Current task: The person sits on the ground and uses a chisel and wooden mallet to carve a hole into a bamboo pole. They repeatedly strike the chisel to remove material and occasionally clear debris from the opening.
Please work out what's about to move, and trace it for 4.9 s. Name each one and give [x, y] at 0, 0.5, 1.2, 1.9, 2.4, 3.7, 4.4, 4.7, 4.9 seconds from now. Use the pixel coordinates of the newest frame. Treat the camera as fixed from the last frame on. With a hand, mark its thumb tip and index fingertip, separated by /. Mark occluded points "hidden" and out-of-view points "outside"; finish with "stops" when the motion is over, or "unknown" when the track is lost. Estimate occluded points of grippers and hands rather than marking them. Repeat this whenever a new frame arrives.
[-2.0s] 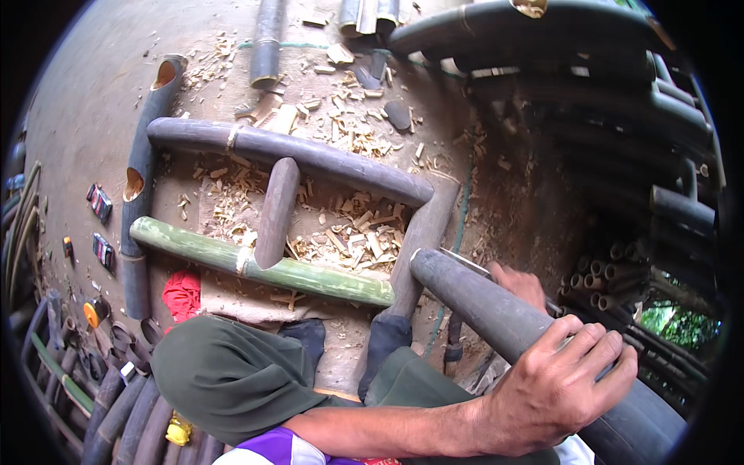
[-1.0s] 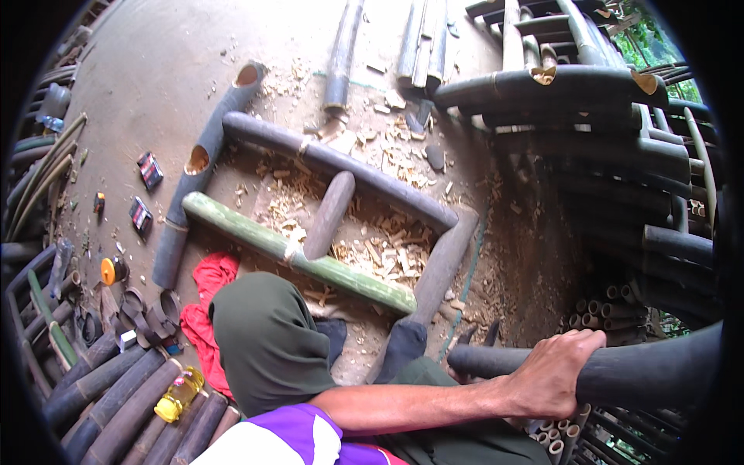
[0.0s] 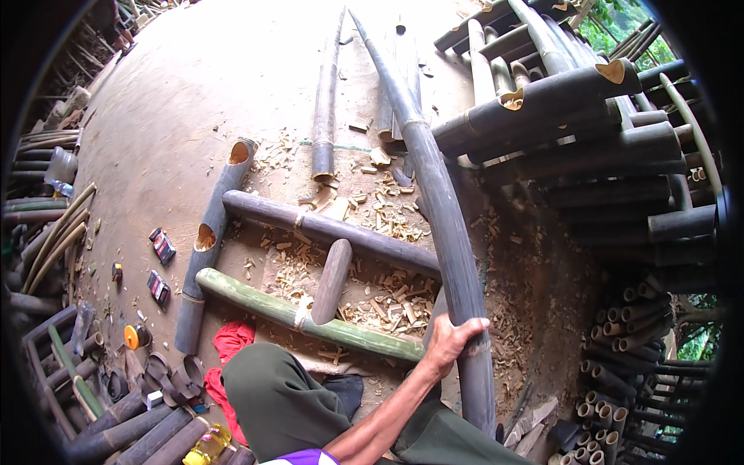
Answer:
long dark bamboo pole: [432, 180] [428, 168] [376, 119] stops
long steel knife: hidden [480, 341] [523, 333] [423, 288] [424, 294] [423, 294] stops
wooden club mallet: hidden hidden [448, 414] [448, 414] [480, 404] [538, 305] [521, 277] [488, 310] [579, 270]
left hand: [485, 323]/[480, 316] [470, 322]/[455, 301] [474, 346]/[494, 306] [408, 288]/[387, 278] [412, 294]/[388, 285] [408, 295]/[387, 283] [404, 296]/[379, 282] [411, 291]/[390, 274] [402, 296]/[379, 281]
right hand: [498, 416]/[500, 423] [468, 360]/[456, 361] [519, 334]/[506, 314] [441, 446]/[452, 432] [469, 436]/[472, 420] [512, 340]/[540, 305] [520, 321]/[524, 286] [495, 349]/[499, 328] [529, 324]/[539, 294]

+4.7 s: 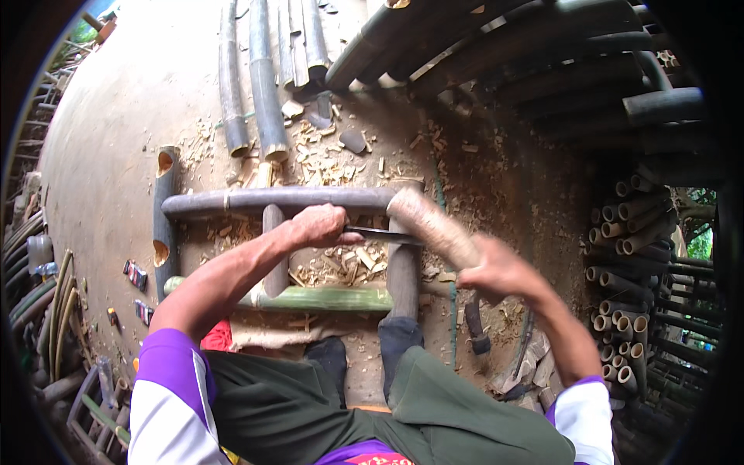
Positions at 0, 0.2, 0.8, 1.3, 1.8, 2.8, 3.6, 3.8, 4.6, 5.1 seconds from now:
long steel knife: [372, 234] [368, 235] [371, 232] [365, 237] [459, 185] [587, 358] [455, 205] [423, 220] [366, 287] [366, 287]
wooden club mallet: [442, 236] [534, 165] [431, 251] [441, 251] [463, 296] [444, 305] [444, 305] [444, 305] [491, 287] [474, 286]
left hand: [358, 236]/[333, 224] [351, 244]/[326, 235] [363, 243]/[333, 232] [350, 251]/[329, 251] [436, 240]/[437, 229] [404, 263]/[408, 258] [465, 263]/[470, 248] [399, 232]/[381, 216] [340, 302]/[331, 280] [339, 296]/[329, 280]
right hand: [463, 279]/[466, 253] [486, 245]/[494, 204] [452, 293]/[450, 266] [465, 301]/[458, 269] [456, 327]/[483, 307] [587, 372]/[589, 370] [461, 341]/[481, 319] [422, 340]/[447, 327] [489, 322]/[481, 316] [474, 321]/[474, 310]

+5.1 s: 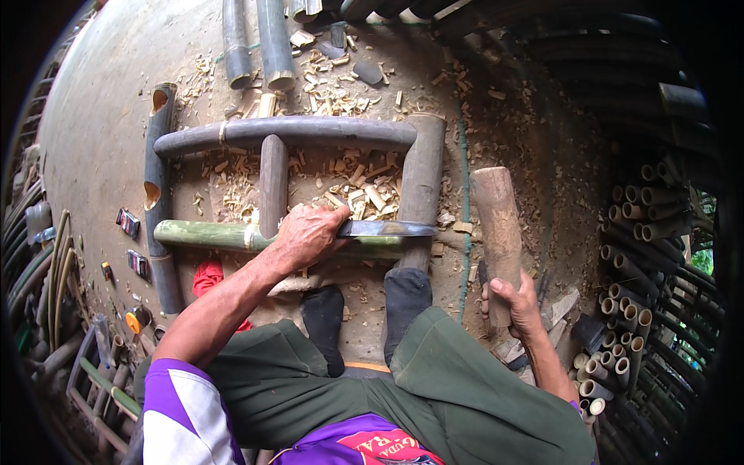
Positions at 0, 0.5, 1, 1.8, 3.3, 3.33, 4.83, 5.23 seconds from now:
long steel knife: [377, 229] [374, 224] [380, 223] [376, 221] [376, 216] [378, 217] [393, 171] [390, 171]
wooden club mallet: [500, 242] [459, 233] [446, 313] [432, 333] [439, 324] [454, 307] [513, 189] [474, 200]
left hand: [345, 237]/[336, 219] [333, 220]/[331, 217] [335, 218]/[335, 214] [329, 214]/[329, 209] [332, 208]/[332, 202] [334, 207]/[334, 202] [374, 172]/[342, 170] [377, 175]/[345, 165]
right hand: [495, 282]/[494, 269] [483, 216]/[486, 201] [470, 250]/[468, 245] [458, 276]/[456, 272] [453, 258]/[448, 255] [464, 241]/[462, 237] [507, 232]/[512, 190] [475, 239]/[489, 205]

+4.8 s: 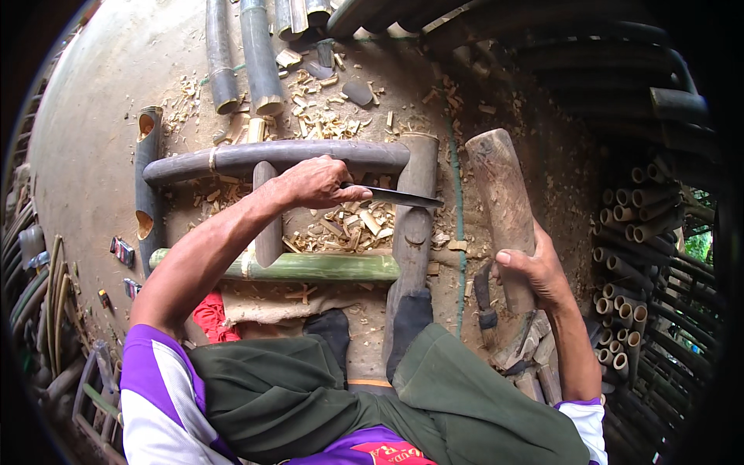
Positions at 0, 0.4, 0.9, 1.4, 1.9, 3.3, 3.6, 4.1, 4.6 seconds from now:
long steel knife: [386, 195] [383, 195] [374, 197] [376, 197] [386, 195] [381, 192] [378, 253] [373, 246] [373, 245]
wooden club mallet: [507, 215] [467, 225] [508, 179] [566, 161] [489, 208] [521, 221] [518, 236] [501, 243] [431, 306]
left hand: [367, 198]/[335, 196] [370, 201]/[338, 190] [361, 207]/[325, 197] [363, 204]/[329, 191] [370, 203]/[332, 189] [354, 191]/[337, 179] [338, 260]/[333, 237] [340, 257]/[334, 236] [333, 243]/[330, 238]
right hand: [501, 256]/[505, 210] [470, 262]/[483, 226] [511, 236]/[507, 207] [512, 241]/[521, 201] [473, 269]/[489, 241] [527, 266]/[500, 253] [513, 261]/[497, 258] [491, 267]/[487, 260] [465, 289]/[468, 263]

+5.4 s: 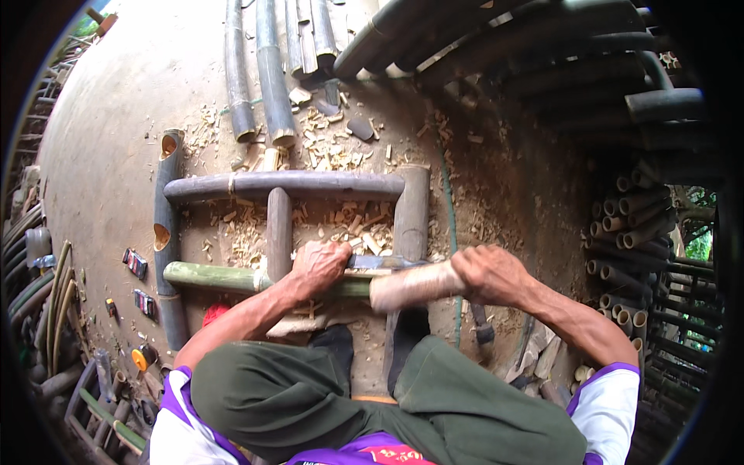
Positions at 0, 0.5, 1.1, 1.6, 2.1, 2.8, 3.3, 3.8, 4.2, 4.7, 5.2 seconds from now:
long steel knife: [374, 263] [375, 259] [376, 257] [383, 257] [372, 250] [374, 221] [371, 222] [373, 223] [373, 224] [396, 268] [393, 228]
wooden club mallet: [428, 282] [436, 272] [441, 270] [436, 345] [418, 328] [500, 240] [483, 234] [489, 194] [504, 199] [481, 226] [496, 244]
left hand: [340, 258]/[338, 254] [344, 255]/[341, 251] [343, 252]/[341, 247] [339, 255]/[337, 248] [355, 251]/[353, 241] [357, 226]/[336, 223] [354, 227]/[331, 223] [353, 229]/[324, 221] [353, 231]/[318, 223] [368, 269]/[346, 259] [379, 234]/[346, 234]
right hand: [465, 276]/[467, 267] [464, 271]/[466, 260] [470, 266]/[466, 259] [450, 286]/[445, 279] [462, 347]/[452, 308] [493, 269]/[498, 236] [471, 273]/[486, 227] [452, 249]/[474, 207] [456, 256]/[471, 214] [480, 266]/[476, 235] [483, 276]/[501, 236]

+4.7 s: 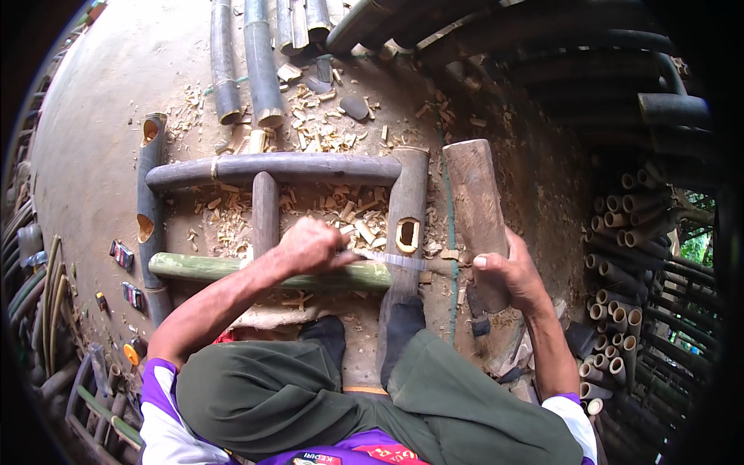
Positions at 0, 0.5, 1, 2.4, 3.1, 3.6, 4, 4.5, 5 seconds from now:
long steel knife: [386, 258] [383, 216] [383, 215] [374, 239] [355, 251] [352, 249] [352, 247] stops
wooden club mallet: [479, 219] [494, 237] [523, 214] [506, 243] [429, 303] [416, 310] [421, 284] [418, 329] [412, 267]
left hand: [356, 260]/[333, 249] [369, 222]/[333, 222] [368, 221]/[334, 217] [340, 246]/[340, 224] [312, 247]/[314, 241] [310, 245]/[311, 241] [312, 241]/[312, 238] [310, 237]/[310, 233] [312, 235]/[312, 232]
right hand: [478, 263]/[473, 227] [480, 272]/[499, 228] [488, 260]/[508, 227] [496, 267]/[498, 251] [463, 279]/[458, 254] [449, 274]/[447, 261] [450, 264]/[450, 253] [442, 276]/[442, 264] [447, 263]/[448, 248]

